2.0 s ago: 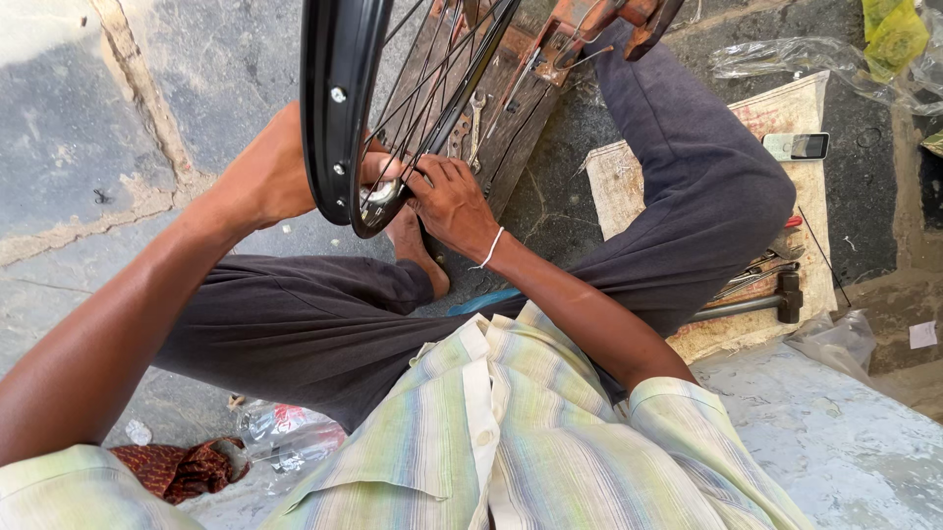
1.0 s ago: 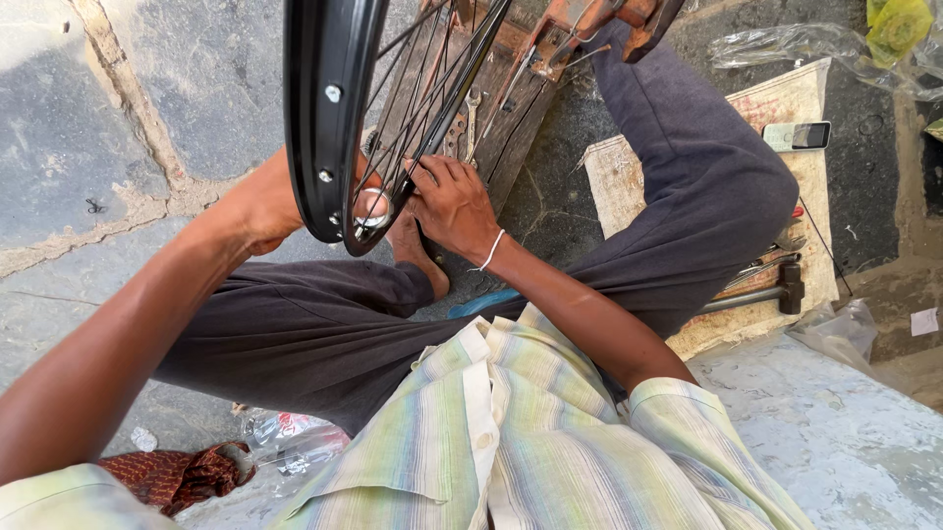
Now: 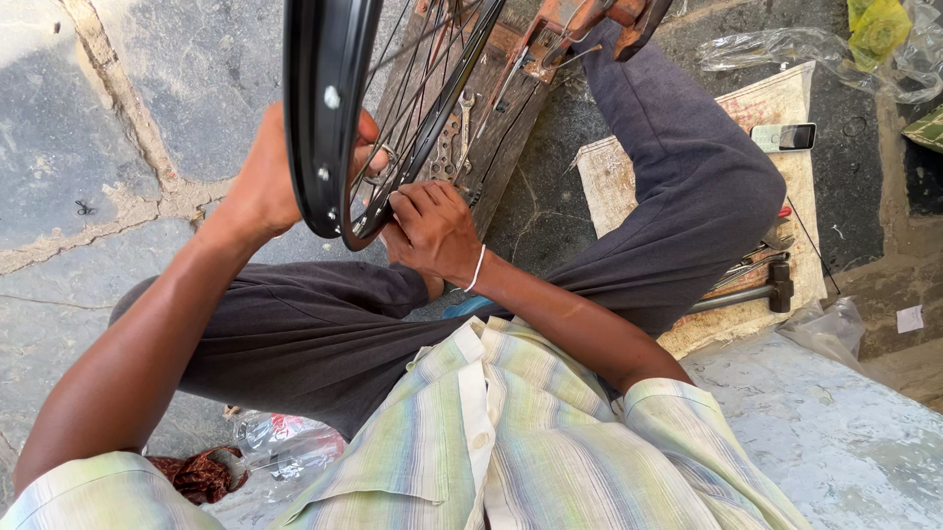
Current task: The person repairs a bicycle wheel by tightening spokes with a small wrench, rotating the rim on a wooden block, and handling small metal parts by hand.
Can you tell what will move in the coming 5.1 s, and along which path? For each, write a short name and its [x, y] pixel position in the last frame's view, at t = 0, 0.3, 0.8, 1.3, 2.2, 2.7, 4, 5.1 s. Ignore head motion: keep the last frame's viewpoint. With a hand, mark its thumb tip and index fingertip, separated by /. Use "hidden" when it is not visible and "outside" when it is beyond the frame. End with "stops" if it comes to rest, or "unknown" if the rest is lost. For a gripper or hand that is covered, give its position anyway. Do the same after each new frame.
black spoked bicycle wheel: [376, 96] [375, 96] [369, 95] [367, 93] [387, 97] [375, 92] [366, 100] [392, 53]
small round silver spoke wrench: [380, 162] [378, 195] [371, 206] [360, 208] [374, 202] [369, 193] [358, 209] [498, 149]
left hand: [372, 155]/[370, 144] [385, 193]/[365, 172] [371, 180]/[387, 187] [333, 198]/[343, 180] [402, 213]/[348, 186] [370, 177]/[375, 189] [373, 216]/[331, 212] [245, 160]/[293, 156]
right hand: [383, 225]/[394, 199] [397, 214]/[402, 190] [387, 224]/[390, 185] [378, 232]/[384, 211] [392, 220]/[401, 193] [387, 227]/[396, 200] [383, 251]/[396, 213] [484, 134]/[500, 160]

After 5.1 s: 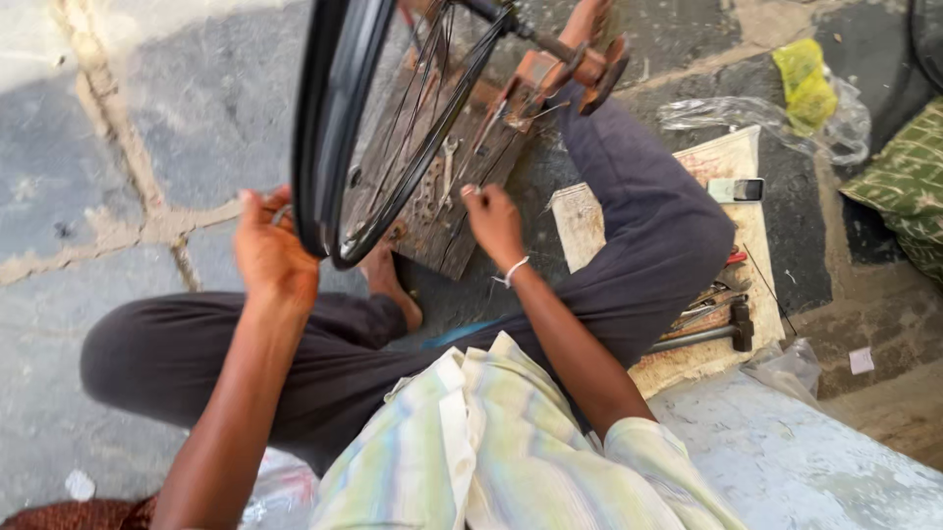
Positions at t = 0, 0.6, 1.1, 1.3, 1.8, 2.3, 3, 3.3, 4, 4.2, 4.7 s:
black spoked bicycle wheel: [383, 103] [383, 133] [365, 141] [360, 140] [357, 141] [355, 133] [359, 128] [363, 134] [357, 107] [396, 77] outside
small round silver spoke wrench: [474, 191] hidden hidden hidden hidden hidden hidden hidden [356, 206] hidden hidden
left hand: [239, 187]/[285, 186] [337, 229]/[347, 230] [382, 241]/[360, 218] [393, 238]/[360, 208] [387, 239]/[365, 218] [326, 237]/[310, 230] [370, 237]/[336, 208] [382, 237]/[359, 217] [359, 244]/[329, 213] [364, 237]/[296, 166] [395, 209]/[317, 109]
right hand: [462, 177]/[476, 201] [431, 178]/[472, 205] [431, 178]/[467, 200] [429, 176]/[467, 200] [430, 177]/[468, 203] [431, 178]/[468, 205] [430, 174]/[469, 200] [430, 173]/[468, 198] [362, 231]/[360, 193] [355, 213]/[333, 151] [327, 171]/[367, 122]

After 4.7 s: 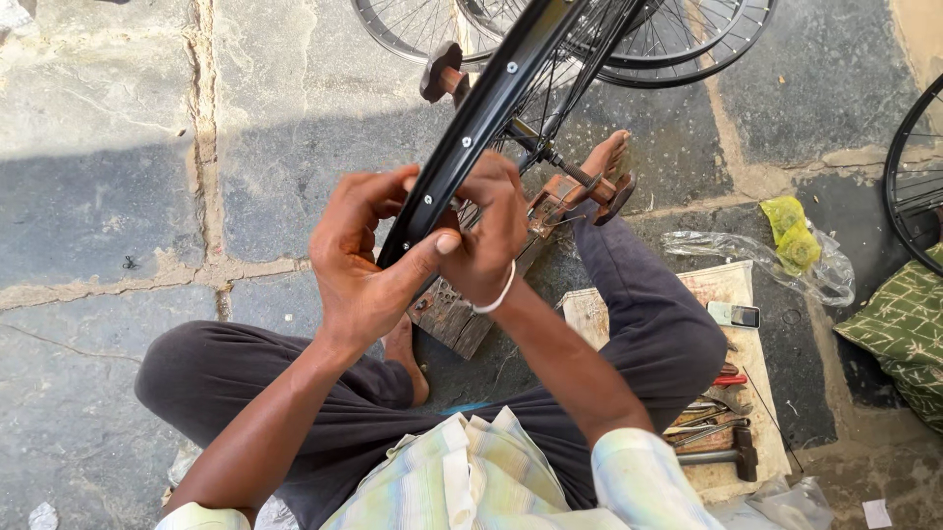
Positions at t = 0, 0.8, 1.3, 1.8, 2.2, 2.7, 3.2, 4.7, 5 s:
black spoked bicycle wheel: [508, 96] [528, 94] [530, 99] [535, 101] [505, 117] [517, 99] [530, 106] [511, 135] [473, 200]
small round silver spoke wrench: hidden hidden hidden hidden [519, 192] hidden hidden [558, 186] [515, 275]
left hand: [450, 237]/[413, 166] [469, 236]/[430, 169] [471, 244]/[440, 184] [471, 243]/[439, 175] [465, 257]/[411, 163] [474, 222]/[440, 158] [485, 236]/[470, 163] [462, 227]/[433, 158] [318, 260]/[354, 263]
right hand: [412, 202]/[444, 176] [450, 200]/[470, 167] [478, 227]/[462, 161] [438, 227]/[482, 188] [514, 211]/[528, 194] [482, 214]/[475, 146] [461, 220]/[492, 178] [547, 213]/[551, 199] [509, 269]/[515, 284]

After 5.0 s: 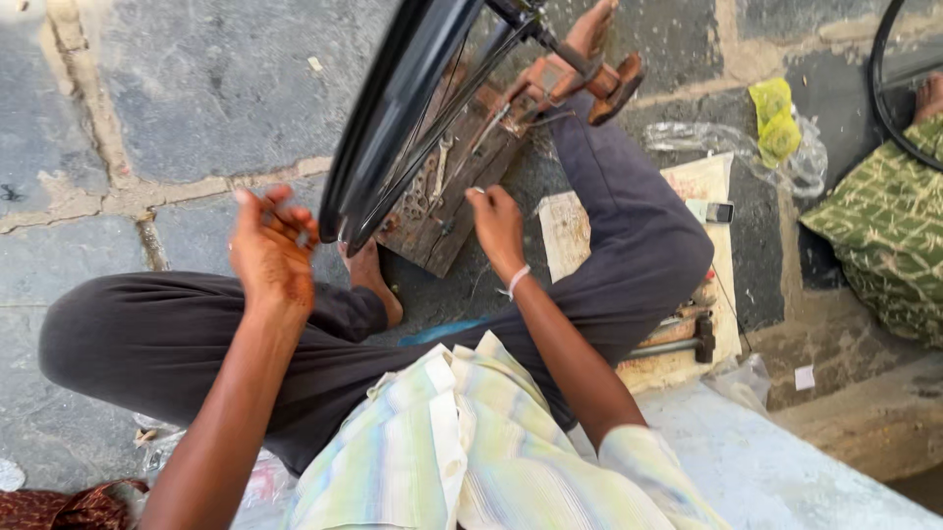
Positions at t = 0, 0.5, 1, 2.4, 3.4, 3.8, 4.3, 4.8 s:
black spoked bicycle wheel: [427, 103] [399, 137] [394, 131] [419, 118] [448, 41] outside outside outside
small round silver spoke wrench: [479, 193] hidden hidden [364, 237] [410, 163] [449, 161] [455, 139] [461, 120]
left hand: [233, 186]/[282, 189] [324, 219]/[327, 224] [306, 129]/[309, 135] [374, 151]/[364, 160] [369, 248]/[280, 114] [399, 228]/[366, 143] [406, 213]/[357, 94] [421, 230]/[333, 78]
right hand: [472, 186]/[479, 202] [422, 174]/[458, 205] [436, 176]/[453, 207] [350, 231]/[370, 232] [396, 180]/[390, 141] [395, 205]/[349, 141] [389, 131]/[413, 97] [456, 152]/[477, 120]

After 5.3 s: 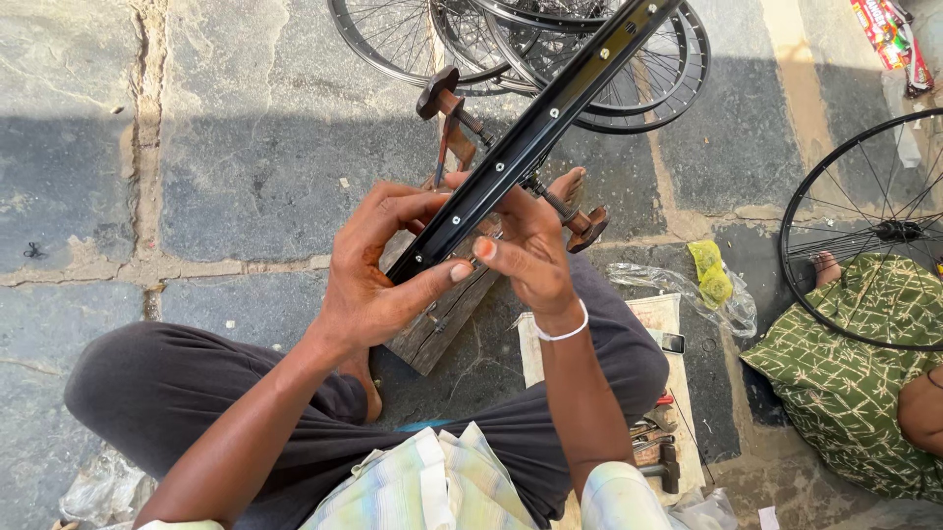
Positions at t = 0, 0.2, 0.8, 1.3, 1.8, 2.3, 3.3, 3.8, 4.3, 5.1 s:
small round silver spoke wrench: [489, 227] [500, 212] [526, 181] [519, 199] [513, 218] [507, 237] [502, 231] [500, 228] hidden hidden
left hand: [468, 268]/[452, 196] [466, 275]/[451, 204] [349, 215]/[436, 171] [466, 228]/[457, 184] [464, 233]/[451, 194] [444, 239]/[440, 200] [448, 217]/[459, 183] [449, 217]/[453, 184] [452, 213]/[436, 232] [448, 207]/[442, 211]
right hand: [478, 244]/[464, 188] [459, 238]/[457, 199] [525, 201]/[530, 188] [468, 231]/[488, 200] [464, 243]/[473, 206] [495, 245]/[518, 223] [488, 195]/[469, 192] [449, 207]/[455, 186] [475, 194]/[445, 202] [506, 206]/[494, 188]

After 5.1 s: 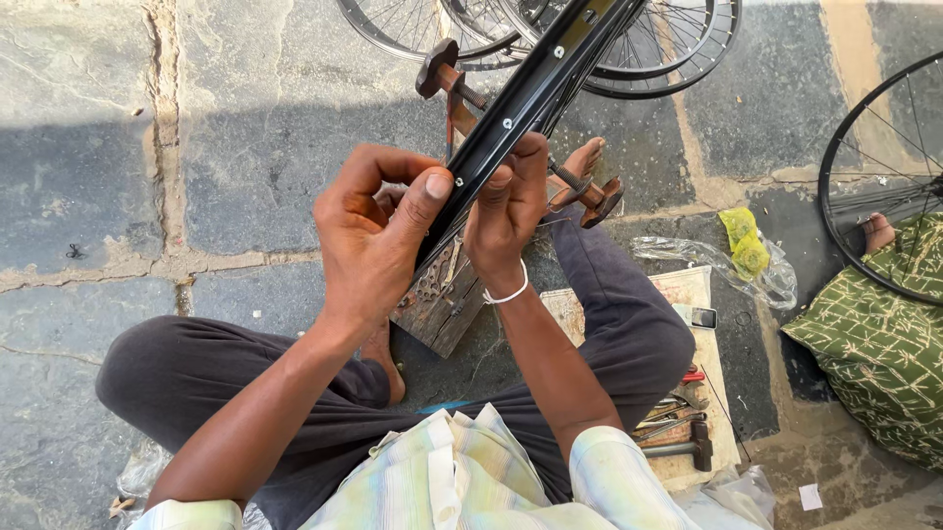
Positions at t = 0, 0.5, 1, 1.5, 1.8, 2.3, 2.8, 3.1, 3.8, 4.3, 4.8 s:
black spoked bicycle wheel: [519, 115] [521, 119] [456, 179] [440, 195] [445, 199] [443, 204] [438, 180] [452, 141] [431, 198] [434, 189] [492, 140]
small round silver spoke wrench: hidden hidden [524, 234] hidden hidden hidden hidden hidden hidden [458, 258] hidden
left hand: [435, 181]/[433, 186] [449, 173]/[448, 181] [322, 243]/[361, 246] [297, 253]/[322, 261] [329, 256]/[347, 269] [402, 289]/[386, 275] [390, 266]/[364, 242] [449, 164]/[418, 110] [402, 282]/[389, 273] [379, 293]/[353, 260] [440, 253]/[407, 186]
right hand: [504, 178]/[493, 159] [452, 195]/[489, 159] [523, 247]/[514, 241] [445, 258]/[466, 287] [443, 254]/[464, 281] [442, 254]/[458, 282] [438, 253]/[464, 280] [443, 256]/[466, 281] [437, 252]/[464, 277] [443, 266]/[459, 268] [437, 238]/[435, 170]

